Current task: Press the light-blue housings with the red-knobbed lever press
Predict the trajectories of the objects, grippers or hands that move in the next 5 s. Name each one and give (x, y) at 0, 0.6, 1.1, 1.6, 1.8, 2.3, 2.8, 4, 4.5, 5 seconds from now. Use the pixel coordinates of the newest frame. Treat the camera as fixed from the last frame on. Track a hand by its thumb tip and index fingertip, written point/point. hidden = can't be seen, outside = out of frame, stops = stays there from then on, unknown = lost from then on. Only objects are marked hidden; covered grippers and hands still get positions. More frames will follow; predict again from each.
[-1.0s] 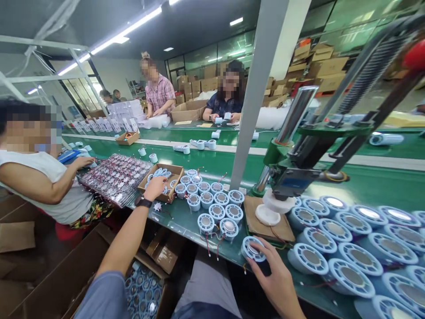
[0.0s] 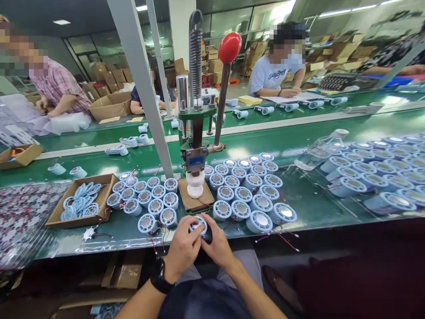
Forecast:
red-knobbed press lever: (224, 89) (224, 89) (224, 89) (224, 89) (224, 89) (224, 89) (224, 89) (247, 165) (222, 92) (222, 92)
light-blue housing: (201, 229) (201, 227) (217, 237) (212, 236) (199, 231) (195, 230) (192, 226) (194, 182) (193, 186) (179, 216)
left hand: (197, 233)/(207, 226) (197, 230)/(201, 226) (196, 235)/(194, 219) (196, 237)/(191, 216) (197, 240)/(199, 214) (195, 239)/(193, 214) (193, 229)/(190, 210) (200, 195)/(195, 175) (165, 238)/(166, 217) (157, 238)/(157, 217)
right hand: (201, 234)/(200, 215) (203, 235)/(201, 215) (218, 243)/(218, 224) (213, 243)/(213, 221) (203, 242)/(199, 215) (202, 239)/(198, 212) (225, 184)/(219, 154) (266, 189)/(253, 190) (191, 184)/(210, 162) (174, 216)/(179, 201)

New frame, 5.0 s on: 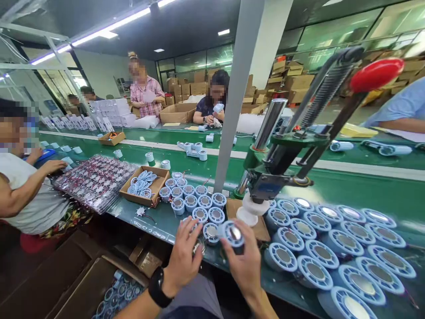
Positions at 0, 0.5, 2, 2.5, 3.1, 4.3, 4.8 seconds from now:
red-knobbed press lever: (339, 120) (339, 120) (339, 120) (339, 120) (339, 120) (327, 119) (386, 238)
light-blue housing: (230, 235) (214, 231) (240, 254) (236, 255) (239, 256) (249, 205) (250, 206)
light-blue housing: (189, 227) (167, 217) (170, 213) stops
left hand: (200, 244)/(206, 224) (169, 222)/(167, 209) (238, 247)/(242, 243) (238, 263)/(238, 243) (236, 263)/(257, 249) (257, 215)/(255, 198) (255, 223)/(255, 197)
right hand: (225, 232)/(233, 219) (212, 232)/(209, 220) (238, 264)/(238, 245) (244, 266)/(252, 243) (236, 261)/(255, 243) (374, 37)/(331, 72) outside

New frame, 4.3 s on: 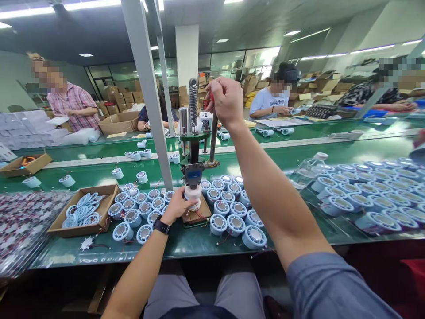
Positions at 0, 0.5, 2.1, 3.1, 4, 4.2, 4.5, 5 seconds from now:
red-knobbed press lever: (214, 124) (236, 189) (215, 122) stops
light-blue housing: (193, 196) (194, 196) (280, 206) stops
light-blue housing: hidden (140, 177) (144, 171) (177, 236) (189, 227) stops
left hand: (197, 202)/(194, 189) (197, 209)/(195, 188) (155, 177)/(150, 174) unknown
right hand: (209, 79)/(203, 96) (258, 227)/(243, 212) (283, 206)/(297, 192) (186, 244)/(185, 243) (194, 245)/(191, 225) (195, 246)/(192, 223) (195, 247)/(193, 220) (197, 247)/(191, 223)

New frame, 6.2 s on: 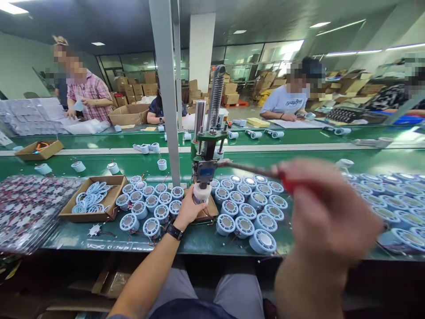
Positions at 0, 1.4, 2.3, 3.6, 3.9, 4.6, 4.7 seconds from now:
red-knobbed press lever: (259, 172) (233, 120) stops
light-blue housing: (129, 223) (129, 223) (129, 223) (143, 222) (153, 223) hidden hidden
light-blue housing: (151, 228) (153, 228) (155, 229) (160, 228) (168, 228) (171, 233) (175, 233)
light-blue housing: (202, 193) (185, 230) (174, 227) hidden (301, 209) stops
light-blue housing: (175, 208) (175, 208) (180, 213) hidden (283, 198) stops
left hand: (207, 205)/(199, 185) (160, 230)/(164, 210) (153, 236)/(157, 215) (161, 232)/(159, 218) (161, 236)/(162, 219) (173, 201)/(180, 192) (175, 203)/(181, 193)
right hand: (273, 179)/(256, 169) (181, 230)/(185, 211) (170, 237)/(171, 216) unknown

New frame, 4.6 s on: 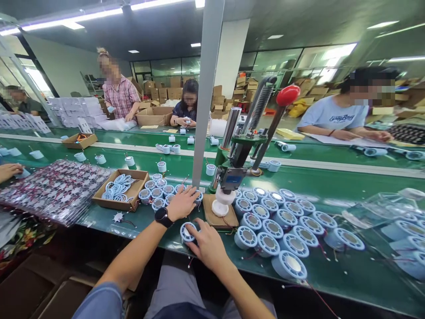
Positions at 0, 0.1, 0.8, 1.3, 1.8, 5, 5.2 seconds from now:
light-blue housing: (188, 232) (192, 233) (192, 236) (243, 255) (372, 257) hidden hidden
light-blue housing: (197, 197) (197, 196) (182, 222) (179, 219) (228, 246) hidden hidden
left hand: (193, 202)/(200, 193) (194, 203)/(201, 195) (182, 222)/(190, 212) (185, 222)/(184, 210) (228, 253)/(232, 233) unknown
right hand: (189, 240)/(185, 225) (195, 244)/(189, 228) (193, 250)/(189, 224) (244, 264)/(252, 239) (354, 250)/(377, 247) (191, 226)/(184, 224) (195, 201)/(189, 191)

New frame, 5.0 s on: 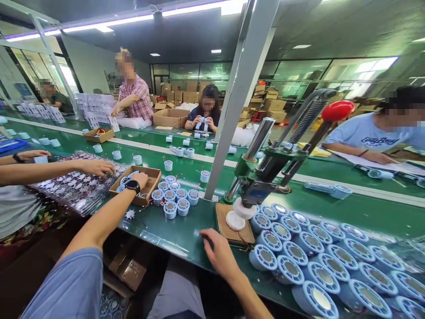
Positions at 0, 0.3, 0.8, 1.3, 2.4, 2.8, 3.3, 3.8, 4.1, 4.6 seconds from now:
red-knobbed press lever: (311, 146) (311, 146) (311, 146) (311, 146) (311, 146) (311, 146) (304, 146) (311, 234) (296, 237) (306, 242)
light-blue housing: (205, 176) (205, 176) (259, 180) (318, 184) (219, 248) (219, 247) (241, 209) (241, 215) stops
light-blue slotted ring: hidden (149, 178) (198, 233) (204, 238) (220, 245) (219, 244) hidden hidden hidden hidden
right hand: (206, 235)/(198, 232) (214, 210)/(208, 198) unknown

